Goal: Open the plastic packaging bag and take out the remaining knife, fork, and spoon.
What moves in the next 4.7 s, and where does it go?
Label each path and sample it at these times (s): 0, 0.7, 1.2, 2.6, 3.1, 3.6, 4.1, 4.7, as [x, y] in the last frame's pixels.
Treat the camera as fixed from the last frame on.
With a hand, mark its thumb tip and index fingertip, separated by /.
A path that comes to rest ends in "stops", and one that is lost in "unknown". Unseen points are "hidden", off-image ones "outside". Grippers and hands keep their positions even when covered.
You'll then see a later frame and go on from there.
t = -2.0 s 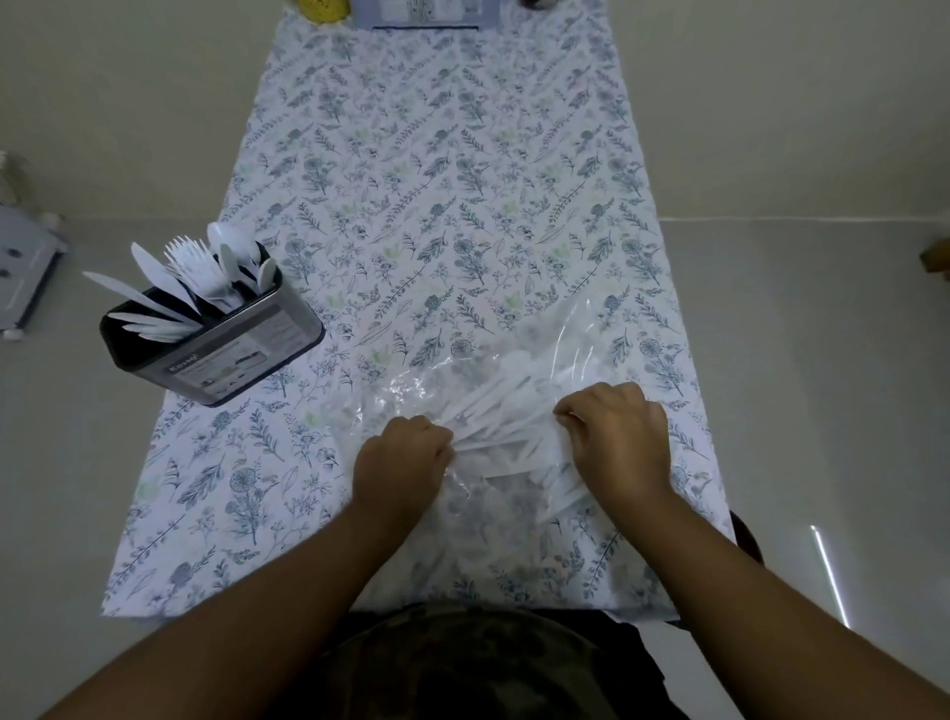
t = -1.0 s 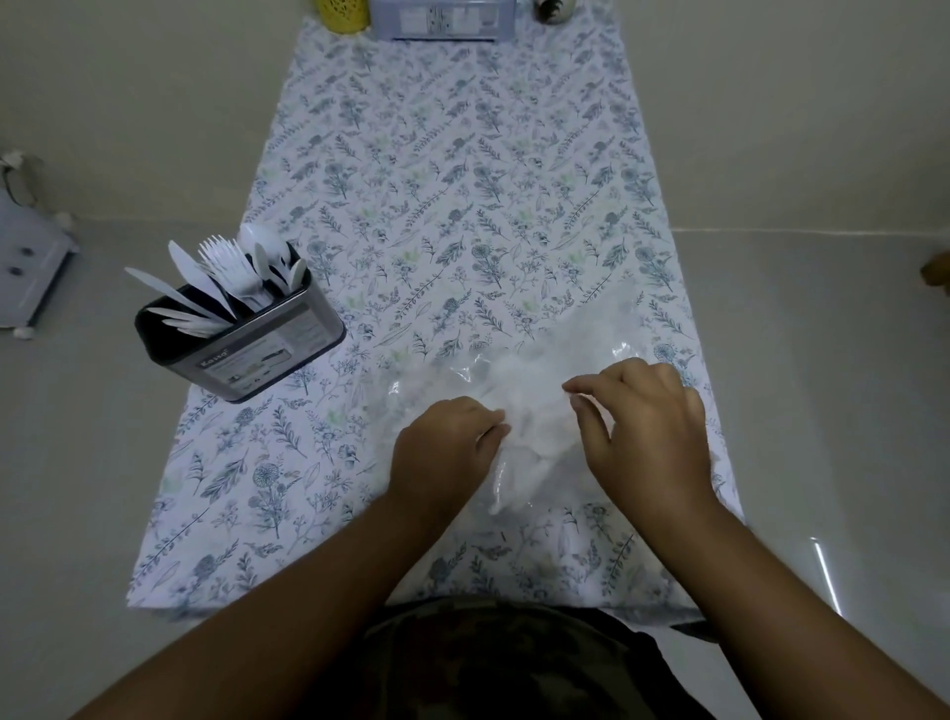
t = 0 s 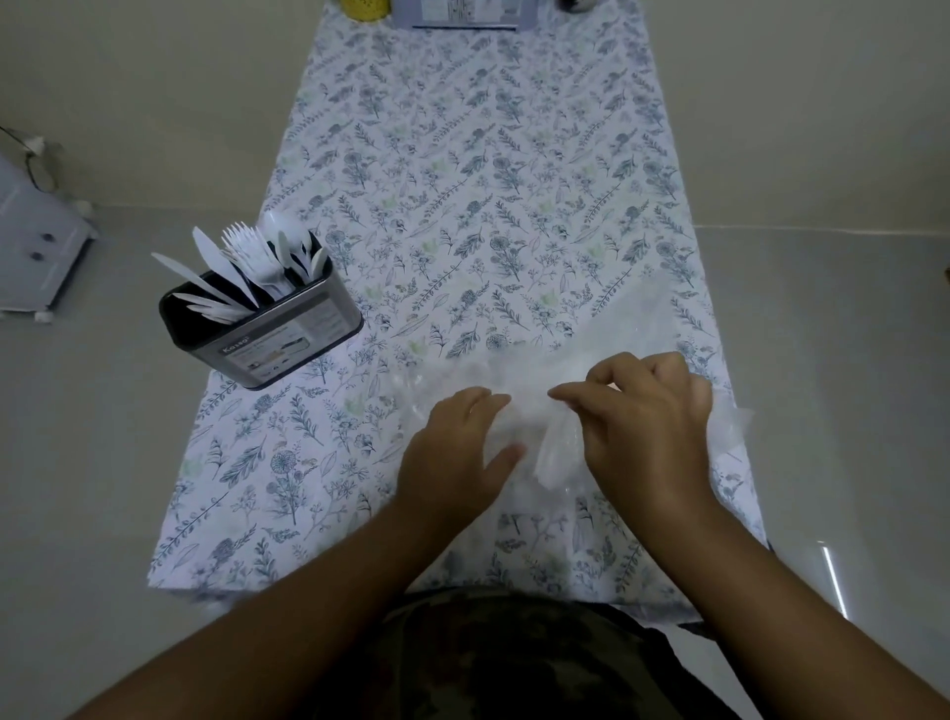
clear plastic bag: [557, 408] [540, 442] [535, 443] [548, 433] [566, 431] [555, 419] [565, 413] [561, 405]
pile of mixed white plastic cutlery: [542, 423] [525, 427] [521, 428] [515, 428] [507, 428] [488, 423] [470, 414] [463, 421]
left hand: [520, 443]/[501, 397] [464, 493]/[457, 451] [469, 469]/[458, 455] [489, 480]/[477, 428] [482, 472]/[457, 426] [446, 460]/[433, 462] [420, 472]/[439, 471] [428, 489]/[428, 498]
right hand: [583, 403]/[561, 395] [608, 450]/[583, 406] [610, 444]/[599, 431] [574, 444]/[550, 428] [572, 434]/[553, 424] [557, 410]/[539, 391] [474, 460]/[480, 471] [525, 396]/[527, 422]

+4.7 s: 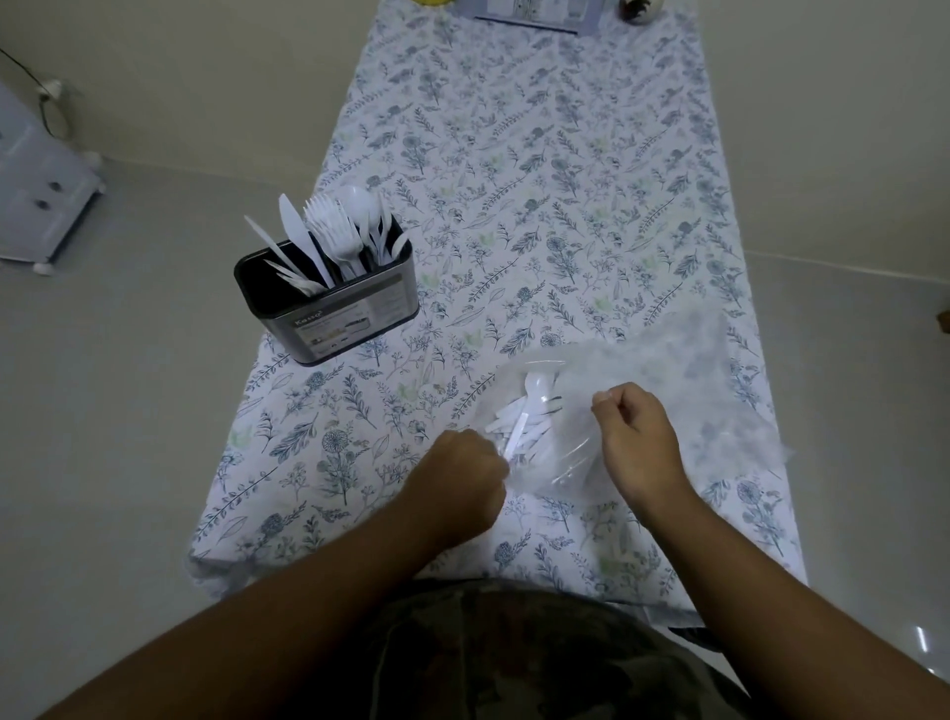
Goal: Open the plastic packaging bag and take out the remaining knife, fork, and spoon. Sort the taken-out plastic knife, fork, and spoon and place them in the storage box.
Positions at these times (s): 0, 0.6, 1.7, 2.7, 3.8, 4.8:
clear plastic bag: [631, 408] [659, 410] [666, 404] [622, 376] [582, 370] [582, 370]
pile of mixed white plastic cutlery: [531, 416] [562, 417] [591, 418] [480, 447] [457, 435] [445, 444]
left hand: [488, 480]/[486, 489] [567, 470]/[535, 401] [574, 437]/[557, 403] [466, 506]/[451, 481] [475, 499]/[412, 430] [396, 475]/[379, 440]
right hand: [596, 396]/[599, 422] [611, 410]/[607, 431] [626, 393]/[616, 408] [586, 369]/[567, 377] [519, 460]/[505, 453] [504, 495]/[479, 469]

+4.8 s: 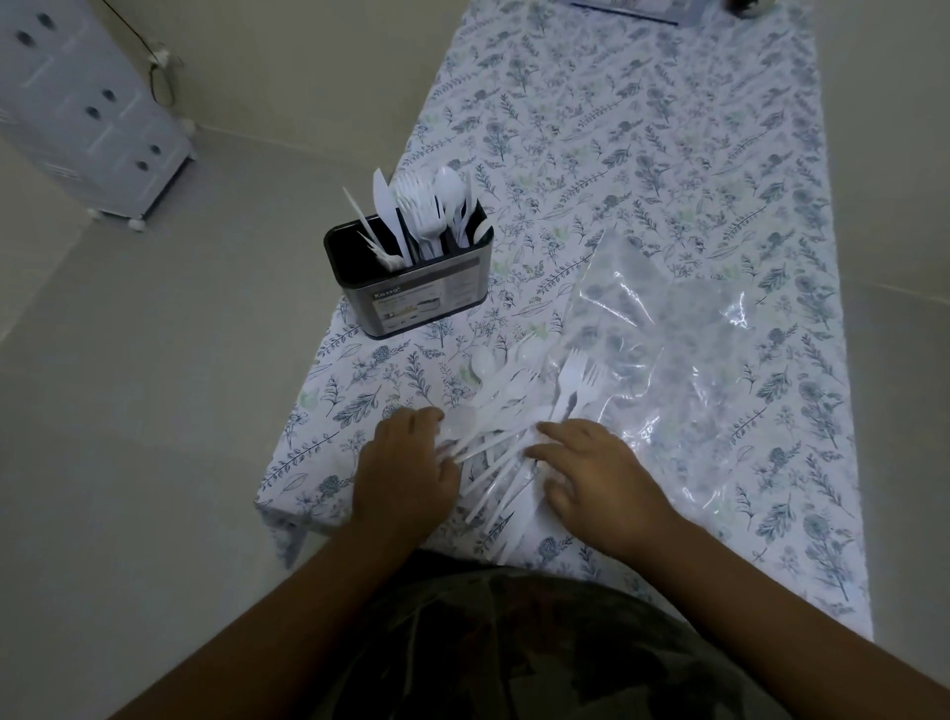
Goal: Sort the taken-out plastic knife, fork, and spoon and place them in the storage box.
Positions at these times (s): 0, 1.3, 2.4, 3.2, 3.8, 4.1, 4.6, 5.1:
pile of mixed white plastic cutlery: [505, 430] [512, 410] [494, 406] [481, 408] [485, 412] [484, 410] [487, 411] [474, 394]
left hand: [452, 455]/[438, 419] [499, 492]/[476, 492] [475, 380]/[462, 402] [475, 457]/[466, 460] [458, 425]/[452, 407] [453, 426]/[451, 408] [462, 431]/[456, 418] [519, 435]/[513, 442]
right hand: [556, 490]/[533, 460] [574, 472]/[556, 450] [571, 468]/[551, 461] [565, 450]/[544, 441] [573, 449]/[546, 456] [559, 468]/[544, 452] [564, 431]/[554, 457] [554, 445]/[533, 444]

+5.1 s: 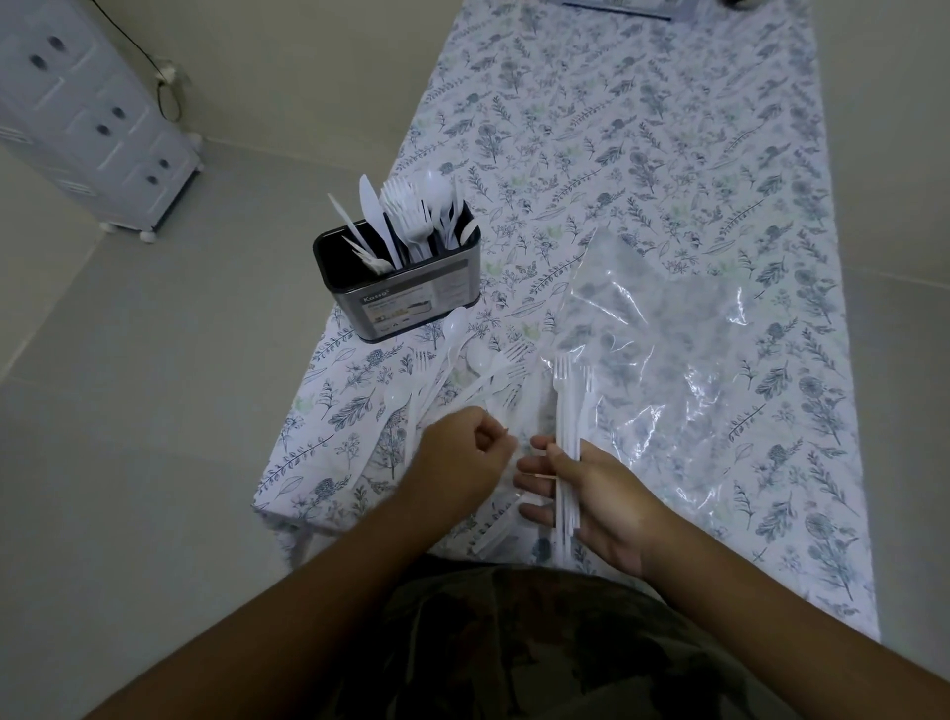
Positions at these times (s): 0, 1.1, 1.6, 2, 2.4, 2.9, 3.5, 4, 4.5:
pile of mixed white plastic cutlery: [463, 389] [463, 389] [463, 389] [478, 401] [494, 419] [486, 405] [497, 398] [495, 402] [492, 388]
bunch of white plastic knives: [568, 457] [586, 459] [559, 457] [576, 459] [620, 452] [667, 462] [642, 461] [635, 460] [572, 426]
left hand: [509, 435]/[503, 442] [509, 485]/[488, 496] [550, 481]/[545, 493] [468, 408]/[447, 358] [529, 467]/[507, 397] [580, 522]/[610, 468] [522, 470]/[524, 417] [523, 447]/[510, 394] [513, 429]/[502, 400]
right hand: [544, 444]/[524, 445] [571, 449]/[550, 452] [543, 462]/[524, 457] [561, 476]/[545, 462] [603, 468]/[599, 450] [638, 468]/[634, 451] [605, 457]/[609, 438] [602, 452]/[603, 442] [555, 424]/[544, 408]

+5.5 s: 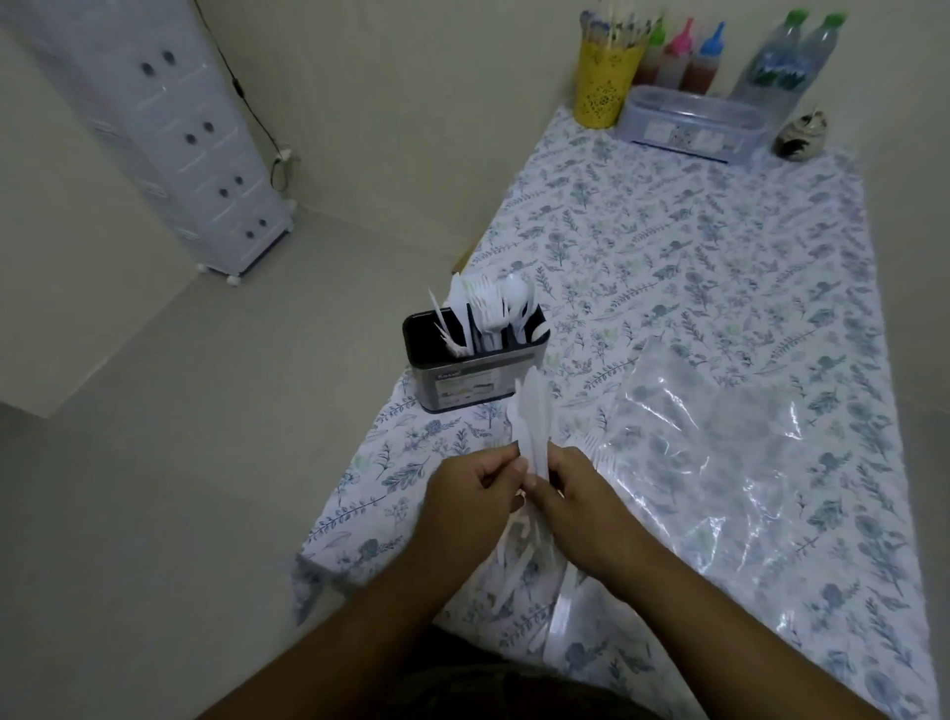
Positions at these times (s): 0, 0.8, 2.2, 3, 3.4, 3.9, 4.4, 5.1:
bunch of white plastic knives: [533, 442] [400, 230] [426, 316] stops
bunch of white plastic forks: hidden hidden hidden hidden [584, 509] [606, 521] [605, 530] [607, 533]
left hand: [515, 462]/[535, 443] [371, 250]/[384, 229] [428, 382]/[427, 376] [501, 485]/[488, 504] [555, 503]/[542, 519] [511, 505]/[517, 495] [530, 540]/[515, 526] [543, 512]/[543, 503]
right hand: [524, 464]/[506, 475] [385, 251]/[369, 239] [483, 368]/[477, 343] [567, 560]/[555, 532] [576, 491]/[562, 490] [587, 510]/[581, 490] [596, 519]/[579, 514] [598, 503]/[582, 496]

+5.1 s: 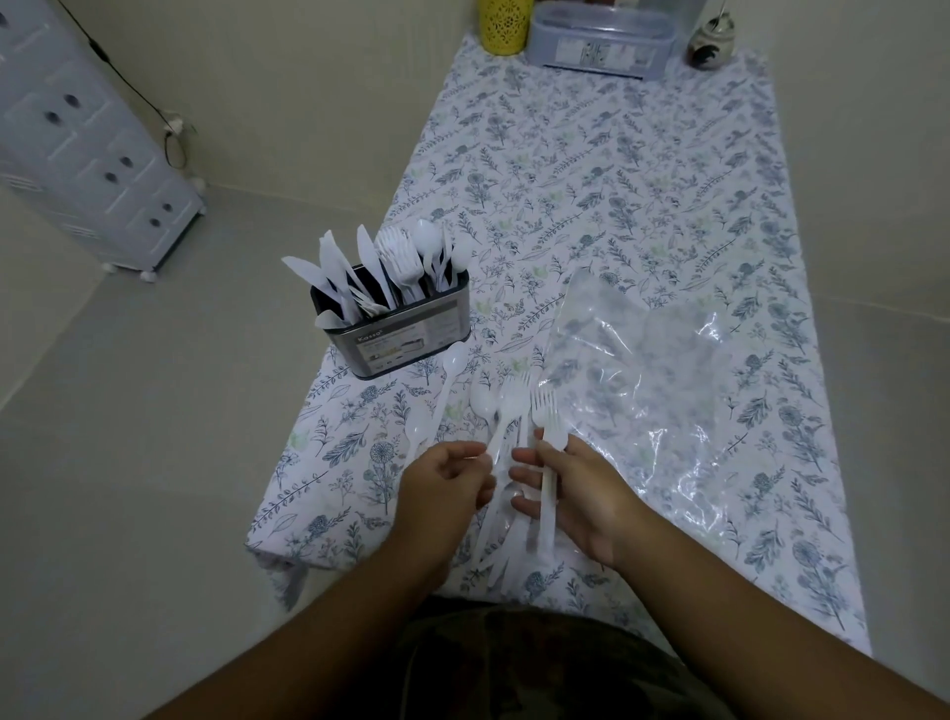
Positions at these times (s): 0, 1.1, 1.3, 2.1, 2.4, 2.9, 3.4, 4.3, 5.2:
bunch of white plastic forks: [549, 468] [562, 465] [562, 465] [555, 464] [581, 479] [597, 481] [573, 461] [565, 472] [590, 491]
left hand: [483, 458]/[483, 449] [497, 429]/[487, 429] [495, 430]/[484, 432] [551, 467]/[547, 448] [540, 452]/[545, 458] [517, 407]/[518, 398] [550, 456]/[555, 440] [561, 470]/[564, 458] [572, 418]/[543, 414]
right hand: [537, 441]/[523, 436] [561, 452]/[539, 462] [553, 444]/[542, 461] [562, 432]/[533, 431] [578, 450]/[559, 449] [581, 450]/[569, 454] [568, 433]/[537, 448] [568, 457]/[537, 466] [576, 477]/[569, 484]

